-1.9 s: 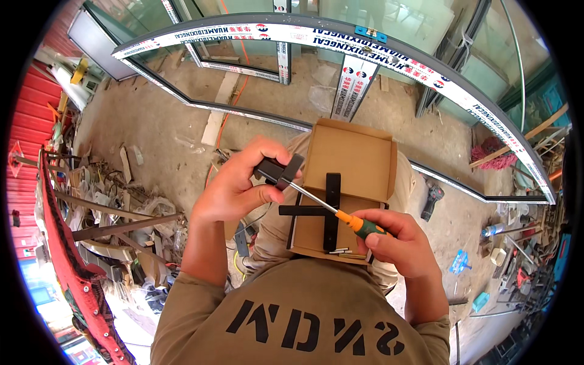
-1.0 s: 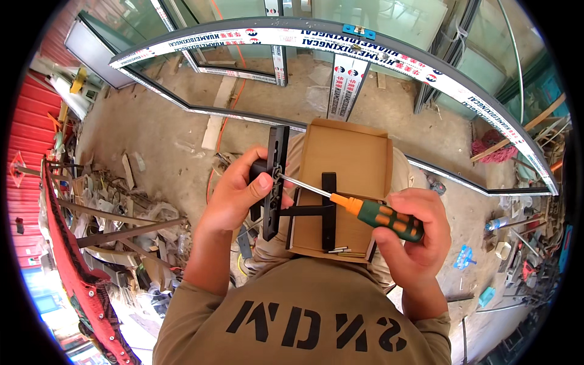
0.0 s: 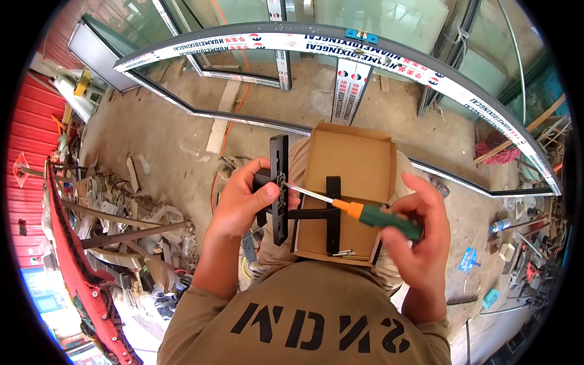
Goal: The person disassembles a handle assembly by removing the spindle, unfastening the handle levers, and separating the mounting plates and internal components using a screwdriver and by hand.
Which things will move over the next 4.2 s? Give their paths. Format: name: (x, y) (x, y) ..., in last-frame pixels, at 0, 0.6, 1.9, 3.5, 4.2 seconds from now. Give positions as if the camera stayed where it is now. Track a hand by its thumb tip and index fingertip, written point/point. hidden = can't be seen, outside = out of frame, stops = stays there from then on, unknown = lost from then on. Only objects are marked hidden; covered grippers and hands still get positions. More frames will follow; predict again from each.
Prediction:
green and orange screwdriver: (349, 209) (354, 206) (355, 209) (372, 201) (418, 250)
black handle mounting plate: (280, 190) (279, 191) (282, 187) (282, 186) (294, 175)
black handle lever: (261, 193) (260, 196) (262, 192) (263, 192) (275, 187)
left hand: (275, 186)/(282, 170) (276, 189)/(278, 177) (279, 188)/(280, 175) (274, 187)/(282, 170) (279, 170)/(293, 154)
right hand: (382, 233)/(407, 176) (388, 229)/(415, 173) (383, 232)/(416, 171) (414, 221)/(431, 198) (460, 246)/(474, 224)

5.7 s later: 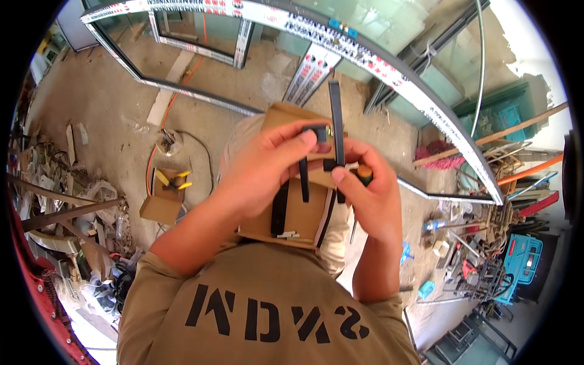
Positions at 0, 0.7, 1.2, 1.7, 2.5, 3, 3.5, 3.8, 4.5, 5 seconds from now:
green and orange screwdriver: (361, 185) (362, 189) (362, 188) (360, 190) (352, 192) (346, 204) (342, 205) (338, 201) stops
black handle mounting plate: (339, 141) (340, 146) (339, 147) (337, 149) (331, 154) (329, 155) (322, 159) (317, 156) stops
black handle lever: (304, 159) (285, 160) (287, 161) (289, 146) (290, 146) (290, 149) (297, 153) (291, 153) (280, 156) (284, 189)
left hand: (308, 134)/(324, 127) (291, 130)/(305, 122) (296, 140)/(304, 127) (296, 148)/(302, 129) (294, 160)/(299, 135) (294, 163)/(299, 135) (296, 163)/(307, 140) (288, 164)/(287, 143) (286, 170)/(281, 147) (291, 162)/(291, 150)
right hand: (338, 173)/(338, 152) (336, 176)/(339, 153) (337, 177)/(338, 155) (335, 179)/(336, 156) (333, 180)/(329, 159) (332, 179)/(325, 159) (324, 187)/(318, 162) (320, 184)/(314, 160) (317, 186)/(313, 161) (315, 190)/(313, 163)

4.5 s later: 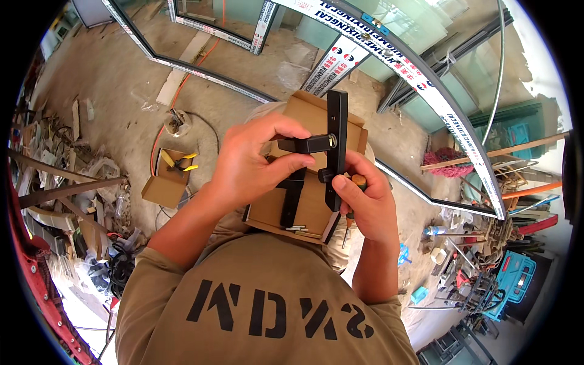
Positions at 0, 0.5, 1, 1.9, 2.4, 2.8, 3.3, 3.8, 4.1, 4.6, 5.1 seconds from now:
green and orange screwdriver: (353, 199) (357, 197) (353, 197) (365, 210) (418, 247) (395, 230) (361, 203) (346, 180) (340, 173) (338, 166) (336, 164)
black handle mounting plate: (337, 151) (335, 151) (333, 154) (304, 172) (306, 180) (312, 181) (277, 136) (257, 127) (256, 121) (256, 123) (251, 121)
black handle lever: (301, 145) (303, 180) (312, 191) (283, 178) (283, 182) (283, 184) (262, 151) (239, 116) (239, 113) (237, 115) (232, 114)
left hand: (306, 160)/(304, 136) (314, 153)/(313, 139) (311, 143)/(319, 145) (308, 179)/(318, 162) (304, 187)/(314, 168) (309, 192)/(314, 167) (281, 150)/(278, 122) (258, 137)/(253, 104) (256, 134)/(250, 102) (257, 134)/(250, 104) (255, 137)/(247, 106)
right hand: (336, 179)/(332, 154) (334, 184)/(333, 156) (329, 191)/(328, 161) (344, 201)/(354, 176) (489, 342)/(496, 314) (465, 335)/(463, 295) (370, 263)/(409, 256) (370, 216)/(401, 186) (370, 211)/(400, 170) (370, 202)/(392, 169) (372, 195)/(397, 157)

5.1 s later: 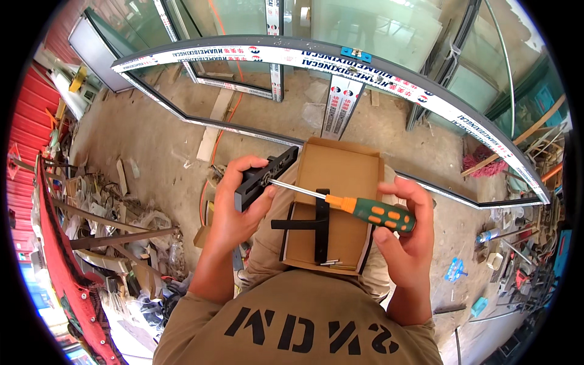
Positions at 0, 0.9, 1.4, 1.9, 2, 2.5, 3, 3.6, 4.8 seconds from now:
green and orange screwdriver: (342, 203) (351, 208) (356, 229) (338, 234) (337, 234) (344, 226) (339, 212) (339, 209) (338, 213)
black handle lever: (250, 174) (255, 176) (247, 221) hidden hidden hidden hidden hidden hidden
left hand: (274, 190)/(262, 166) (281, 196)/(265, 167) (240, 195)/(248, 160) (257, 200)/(252, 163) (259, 201)/(252, 164) (265, 197)/(253, 164) (264, 191)/(249, 163) (277, 191)/(259, 162) (276, 194)/(260, 168)
right hand: (381, 227)/(402, 184) (388, 229)/(408, 198) (388, 261)/(421, 234) (352, 263)/(389, 246) (353, 267)/(387, 250) (358, 253)/(393, 237) (363, 242)/(394, 195) (372, 234)/(395, 187) (365, 236)/(387, 193)

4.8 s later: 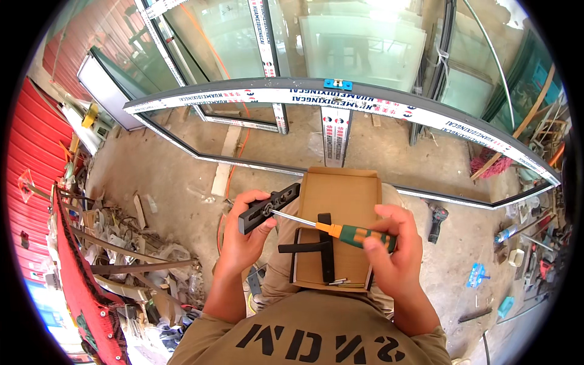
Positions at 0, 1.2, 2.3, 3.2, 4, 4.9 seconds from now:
green and orange screwdriver: (333, 231) (333, 228) (334, 234) (334, 250) (328, 254) (316, 240)
black handle mounting plate: (269, 207) (270, 204) (276, 208) (273, 222) (273, 228) (264, 211)
black handle lever: hidden hidden (264, 207) (264, 220) (266, 224) (256, 208)
left hand: (278, 219)/(263, 197) (278, 215)/(262, 192) (282, 220)/(272, 197) (281, 234)/(269, 207) (280, 236)/(271, 208) (273, 220)/(265, 196)
right hand: (360, 249)/(377, 208) (363, 238)/(373, 211) (357, 250)/(366, 225) (345, 273)/(346, 247) (335, 278)/(332, 246) (330, 266)/(322, 229)

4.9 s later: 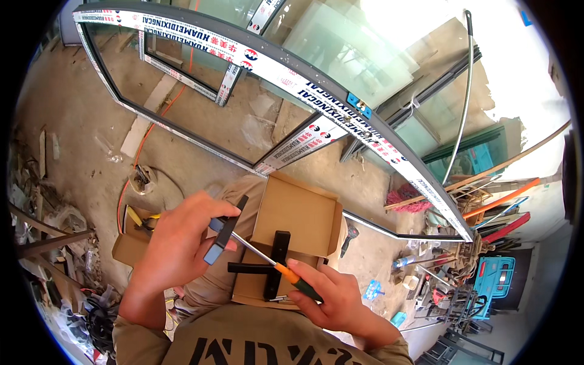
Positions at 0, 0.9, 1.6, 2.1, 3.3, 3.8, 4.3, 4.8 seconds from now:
green and orange screwdriver: (282, 269) (256, 250) (246, 249) (244, 256) (263, 273) (275, 274) (275, 293) (282, 307)
black handle mounting plate: (226, 231) (194, 215) (185, 224) (187, 231) (207, 252) (220, 255) (228, 273) (235, 285)
black handle lever: (215, 224) (181, 211) hidden hidden (173, 271) (184, 266) (193, 292) (201, 309)
left hand: (234, 242)/(235, 213) (210, 225)/(202, 193) (209, 235)/(200, 222) (206, 244)/(194, 232) (188, 248)/(204, 205) (211, 235)/(224, 227) (222, 265)/(232, 250) (224, 282)/(236, 266)
right hand: (294, 296)/(296, 261) (271, 275)/(269, 231) (257, 270)/(257, 229) (263, 277)/(257, 247) (279, 292)/(274, 266) (288, 293)/(290, 271) (290, 310)/(288, 293) (294, 324)/(290, 301)

